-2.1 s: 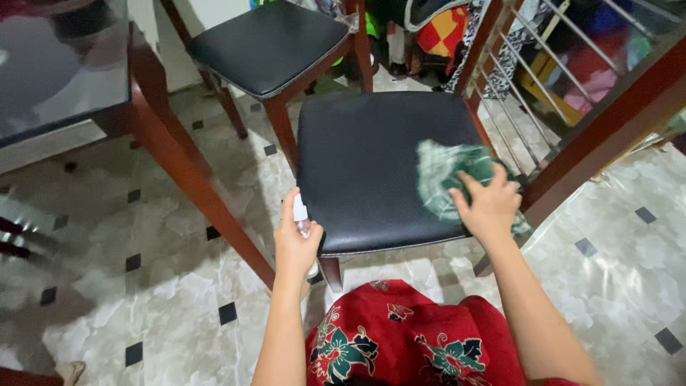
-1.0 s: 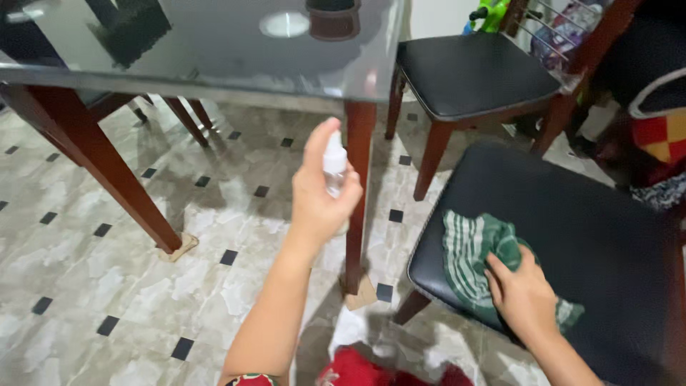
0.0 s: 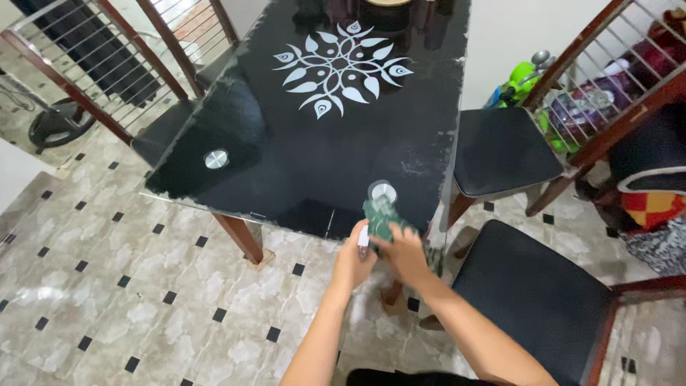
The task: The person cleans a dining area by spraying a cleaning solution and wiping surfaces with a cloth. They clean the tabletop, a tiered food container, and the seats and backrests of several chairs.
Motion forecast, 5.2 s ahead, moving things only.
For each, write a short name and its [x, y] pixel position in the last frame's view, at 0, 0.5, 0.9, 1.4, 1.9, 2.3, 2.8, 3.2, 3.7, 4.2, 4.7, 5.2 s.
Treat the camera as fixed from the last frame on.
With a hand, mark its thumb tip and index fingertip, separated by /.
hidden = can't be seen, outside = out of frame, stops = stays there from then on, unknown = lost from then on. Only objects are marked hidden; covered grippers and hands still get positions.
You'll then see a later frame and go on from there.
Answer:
small white spray bottle: [363, 247] [350, 212] [351, 209] [317, 197] [294, 193] [290, 189] [284, 180] [277, 166] [263, 159] [238, 162] [237, 167] [234, 168]
green checked cloth: [388, 223] [426, 213] [425, 194] [391, 172] [392, 177] [428, 195] [422, 177] [310, 162] [306, 151] [334, 175] [339, 183] [319, 180]
left hand: [371, 251]/[366, 217] [356, 216]/[348, 190] [357, 214]/[351, 187] [322, 202]/[322, 175] [297, 198]/[304, 173] [295, 194]/[303, 170] [288, 186]/[297, 163] [282, 172]/[289, 148] [266, 165]/[279, 145] [242, 168]/[259, 150] [239, 174]/[256, 158] [237, 174]/[253, 155]
right hand: [385, 254]/[370, 239] [417, 235]/[411, 221] [406, 210]/[403, 198] [373, 188]/[381, 185] [374, 190]/[378, 176] [409, 206]/[416, 190] [404, 187]/[410, 173] [303, 178]/[299, 166] [291, 166]/[290, 155] [312, 182]/[331, 181] [317, 187]/[327, 175] [299, 191]/[306, 176]

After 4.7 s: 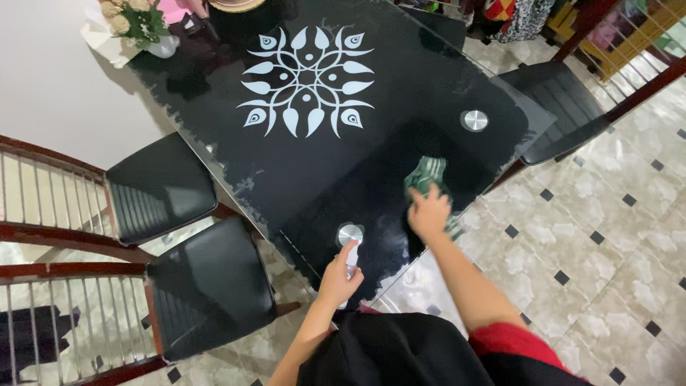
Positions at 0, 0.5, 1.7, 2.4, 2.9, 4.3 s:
small white spray bottle: [349, 268] [351, 271] [288, 197] [293, 204] [284, 174] [228, 79]
green checked cloth: [429, 184] [409, 200] [322, 185] [361, 227] [366, 161] [263, 98]
left hand: [358, 271]/[356, 242] [358, 272]/[355, 243] [297, 198]/[295, 169] [301, 205]/[304, 176] [293, 178]/[294, 147] [236, 76]/[232, 51]
right hand: [413, 207]/[408, 191] [402, 227]/[394, 210] [313, 217]/[305, 203] [348, 252]/[342, 233] [353, 183]/[351, 168] [258, 122]/[250, 109]

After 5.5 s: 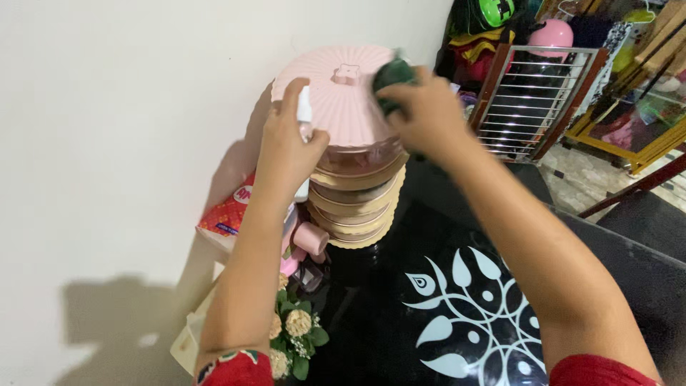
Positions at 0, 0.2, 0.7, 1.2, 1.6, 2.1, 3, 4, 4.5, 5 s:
small white spray bottle: [305, 133] [297, 146] [302, 151] [299, 156] [302, 158] [302, 159] [297, 159] [292, 158] [289, 154] [297, 175]
green checked cloth: [394, 86] [337, 84] [327, 60] [362, 45] [362, 96] [413, 146] [387, 72] [295, 70] [375, 39] [409, 149]
left hand: [319, 133]/[306, 80] [311, 140]/[297, 94] [316, 148]/[303, 102] [313, 153]/[297, 103] [314, 153]/[301, 104] [314, 153]/[303, 109] [320, 153]/[300, 106] [302, 145]/[277, 118] [301, 144]/[273, 114] [306, 151]/[276, 128]
right hand: [397, 122]/[379, 96] [360, 110]/[338, 95] [311, 81]/[292, 70] [352, 39]/[342, 25] [370, 119]/[363, 102] [393, 155]/[427, 144] [390, 77]/[387, 53] [282, 84]/[274, 73] [389, 36]/[386, 19] [398, 168]/[413, 151]

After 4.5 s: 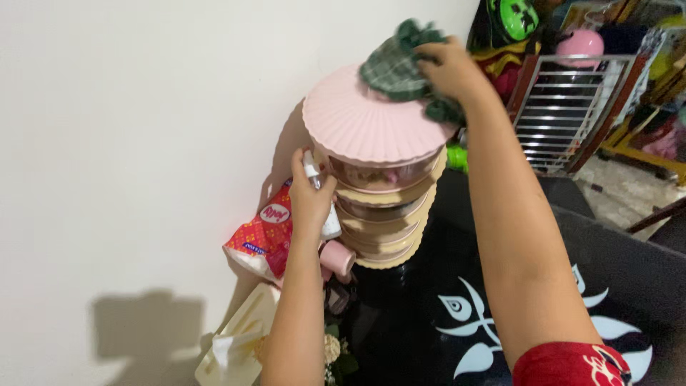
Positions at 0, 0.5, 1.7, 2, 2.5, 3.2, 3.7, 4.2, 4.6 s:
small white spray bottle: [318, 188] [328, 212] [377, 300] [381, 302] [381, 307] [380, 308] [386, 311] outside outside
green checked cloth: [407, 69] [442, 179] [427, 215] [434, 182] [426, 214] [425, 238] [405, 297] [404, 298] [440, 318]
left hand: [331, 177]/[303, 147] [337, 186]/[308, 165] [386, 286]/[373, 259] [388, 289]/[375, 261] [389, 294]/[375, 268] [388, 294]/[375, 266] [396, 300]/[383, 270] [398, 380]/[382, 346] outside
right hand: [422, 66]/[420, 49] [431, 199]/[447, 181] [426, 223]/[427, 210] [422, 200]/[421, 186] [430, 224]/[427, 214] [421, 259]/[427, 251] [408, 327]/[412, 314] [414, 321]/[413, 310] [433, 341]/[439, 330]

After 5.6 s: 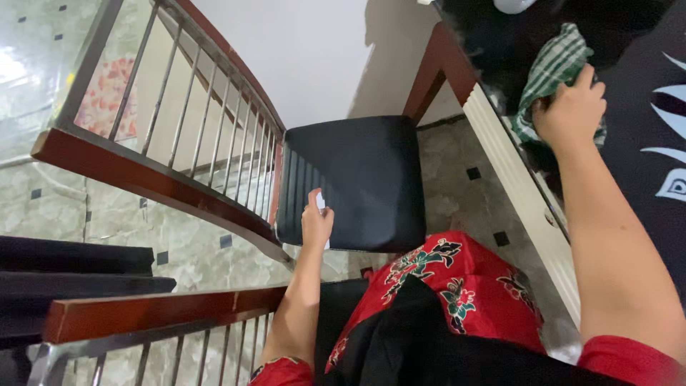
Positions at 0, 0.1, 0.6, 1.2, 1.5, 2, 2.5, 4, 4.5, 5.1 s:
small white spray bottle: [323, 217] [322, 217] [324, 217] [311, 207] [308, 205] [302, 206] [298, 206] [290, 208] [291, 213] [294, 214]
green checked cloth: [555, 80] [558, 78] [418, 132] [343, 199] [339, 184] [327, 171] [322, 155] [304, 167] [302, 158] [303, 161]
left hand: [327, 210]/[318, 190] [327, 210]/[319, 189] [329, 208]/[319, 188] [317, 202]/[305, 183] [313, 198]/[299, 180] [307, 200]/[290, 184] [303, 199]/[284, 185] [296, 199]/[271, 192] [296, 206]/[271, 199] [297, 207]/[273, 198]
right hand: [541, 107]/[560, 102] [544, 105]/[561, 100] [425, 163]/[435, 148] [349, 205]/[348, 185] [345, 208]/[344, 200] [321, 195]/[330, 181] [319, 172]/[321, 165] [299, 187]/[303, 181] [277, 176]/[280, 169] [293, 175]/[297, 172]

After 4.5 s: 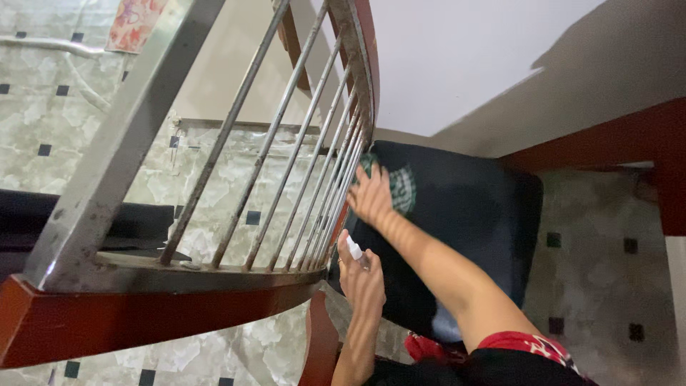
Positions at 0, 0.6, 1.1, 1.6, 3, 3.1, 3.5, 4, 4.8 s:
small white spray bottle: [362, 261] [365, 262] [372, 260] [403, 271] [410, 313] [408, 314] [402, 301] [396, 292] [383, 284]
green checked cloth: [386, 184] [384, 187] [449, 148] [426, 196] [509, 338] [481, 314] [436, 311] [403, 305] [452, 280]
left hand: [371, 253]/[342, 234] [371, 254]/[344, 233] [378, 250]/[352, 228] [412, 270]/[404, 238] [420, 318]/[434, 285] [420, 319]/[433, 286] [414, 302]/[420, 268] [406, 289]/[405, 253] [391, 277]/[376, 243]
right hand: [349, 197]/[353, 188] [367, 200]/[372, 197] [443, 160]/[445, 154] [422, 217]/[418, 209] [488, 330]/[507, 324] [454, 335]/[478, 332] [451, 366]/[437, 333] [391, 335]/[380, 318] [447, 318]/[449, 309]

